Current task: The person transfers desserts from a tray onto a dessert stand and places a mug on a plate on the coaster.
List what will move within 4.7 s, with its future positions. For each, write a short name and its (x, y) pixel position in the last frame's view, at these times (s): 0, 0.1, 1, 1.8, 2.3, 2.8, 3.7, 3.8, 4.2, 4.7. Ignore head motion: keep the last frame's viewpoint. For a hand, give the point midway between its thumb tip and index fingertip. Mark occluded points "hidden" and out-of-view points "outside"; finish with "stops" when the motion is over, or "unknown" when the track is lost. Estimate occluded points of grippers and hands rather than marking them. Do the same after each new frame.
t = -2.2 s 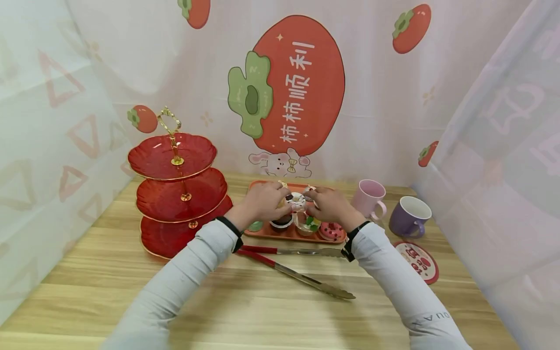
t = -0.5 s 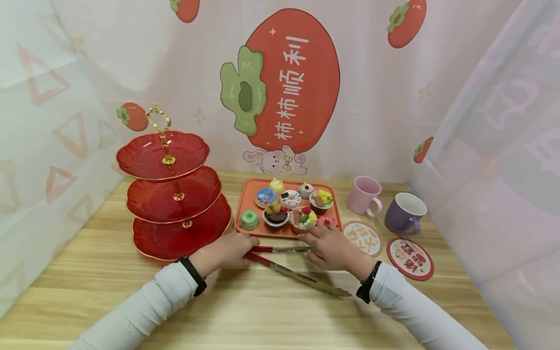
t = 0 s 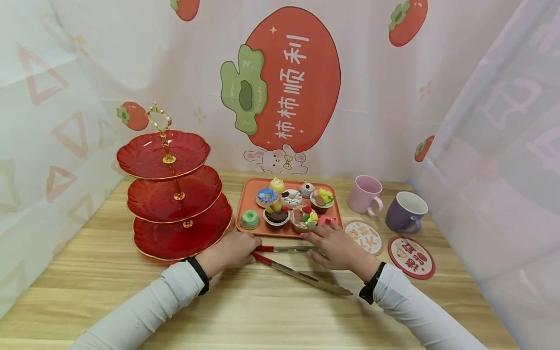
metal tongs with red handles: (280, 261) (280, 261) (280, 260) (275, 252) (262, 251) (246, 246) (226, 245) (224, 243) (219, 238) (222, 232)
left hand: (251, 258) (251, 257) (251, 256) (241, 254) (227, 256) (208, 253) (187, 257) (186, 256) (182, 252) (186, 246)
right hand: (301, 246) (300, 247) (303, 247) (334, 231) (349, 233) (351, 238) (349, 240) stops

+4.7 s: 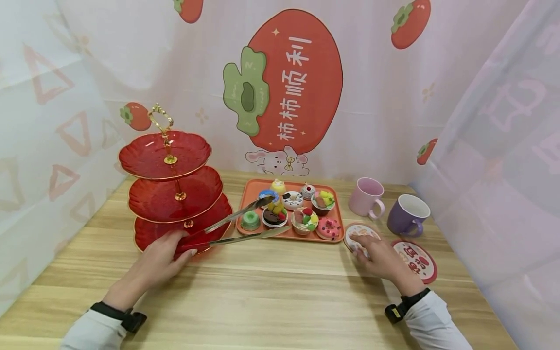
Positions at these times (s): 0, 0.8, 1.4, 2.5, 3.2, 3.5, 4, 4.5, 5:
metal tongs with red handles: (222, 232) (225, 233) (225, 230) (225, 231) (225, 231) (225, 231) (225, 231) (224, 229) (209, 232)
chocolate cupcake in white cup: (275, 216) (275, 216) (274, 216) (274, 216) (275, 215) (275, 215) (275, 214) (273, 211) (261, 208)
left hand: (186, 246) (193, 246) (193, 246) (194, 245) (195, 247) (195, 248) (195, 248) (191, 249) (176, 252)
right hand: (350, 245) (350, 248) (345, 245) (339, 229) stops

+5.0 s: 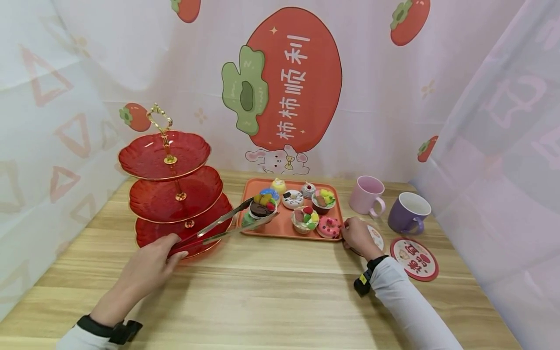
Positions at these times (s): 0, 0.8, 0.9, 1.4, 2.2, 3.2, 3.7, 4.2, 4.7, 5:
metal tongs with red handles: (210, 232) (184, 236) (181, 236) (174, 237) (174, 242) (173, 243) (166, 251) (160, 258) (149, 266) (142, 267)
chocolate cupcake in white cup: (262, 207) (234, 203) (231, 202) (222, 204) (215, 207) (213, 210) stops
left hand: (177, 253) (150, 260) (147, 261) (140, 264) (140, 272) (138, 273) (132, 281) (125, 292) (115, 298) (109, 297)

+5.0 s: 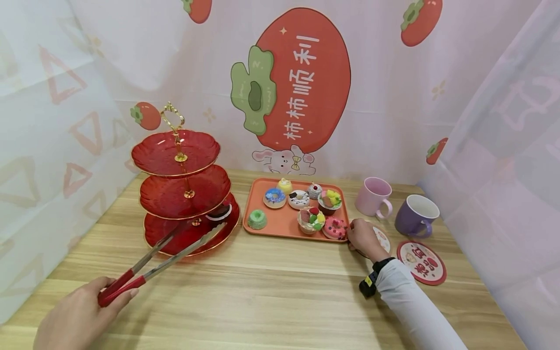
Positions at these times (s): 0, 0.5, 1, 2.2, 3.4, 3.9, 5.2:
metal tongs with red handles: (150, 263) (160, 260) (170, 254) (213, 234) (248, 232) (256, 235) (264, 236)
left hand: (119, 292) (130, 287) (140, 284) (185, 257) (218, 249) (227, 250) (237, 245)

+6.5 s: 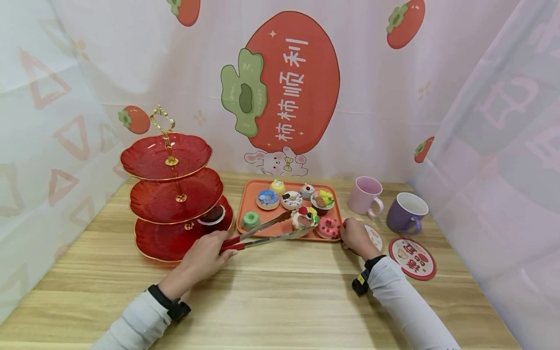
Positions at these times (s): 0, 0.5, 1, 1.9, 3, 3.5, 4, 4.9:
metal tongs with red handles: (256, 237) (244, 236) (228, 240) (195, 250) (152, 259) (129, 268) (109, 270) (91, 274)
cream cupcake with colorful fruit topping: (304, 220) (293, 218) (280, 217) (254, 222) (219, 221) (202, 225) (182, 229) (167, 231)
left hand: (229, 248) (215, 253) (196, 259) (163, 272) (120, 282) (97, 291) (73, 292) (53, 297)

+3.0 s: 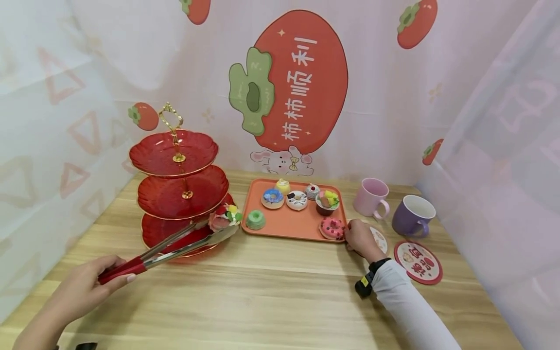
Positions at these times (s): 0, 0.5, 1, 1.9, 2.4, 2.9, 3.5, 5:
metal tongs with red handles: (157, 255) (135, 263) (116, 264) (98, 267) (98, 265) (97, 265) (92, 265) (107, 273)
cream cupcake with colorful fruit topping: (224, 219) (207, 222) (187, 226) (172, 227) stops
left hand: (126, 276) (104, 284) (81, 284) (61, 288) (60, 286) (59, 287) (53, 288) (71, 294)

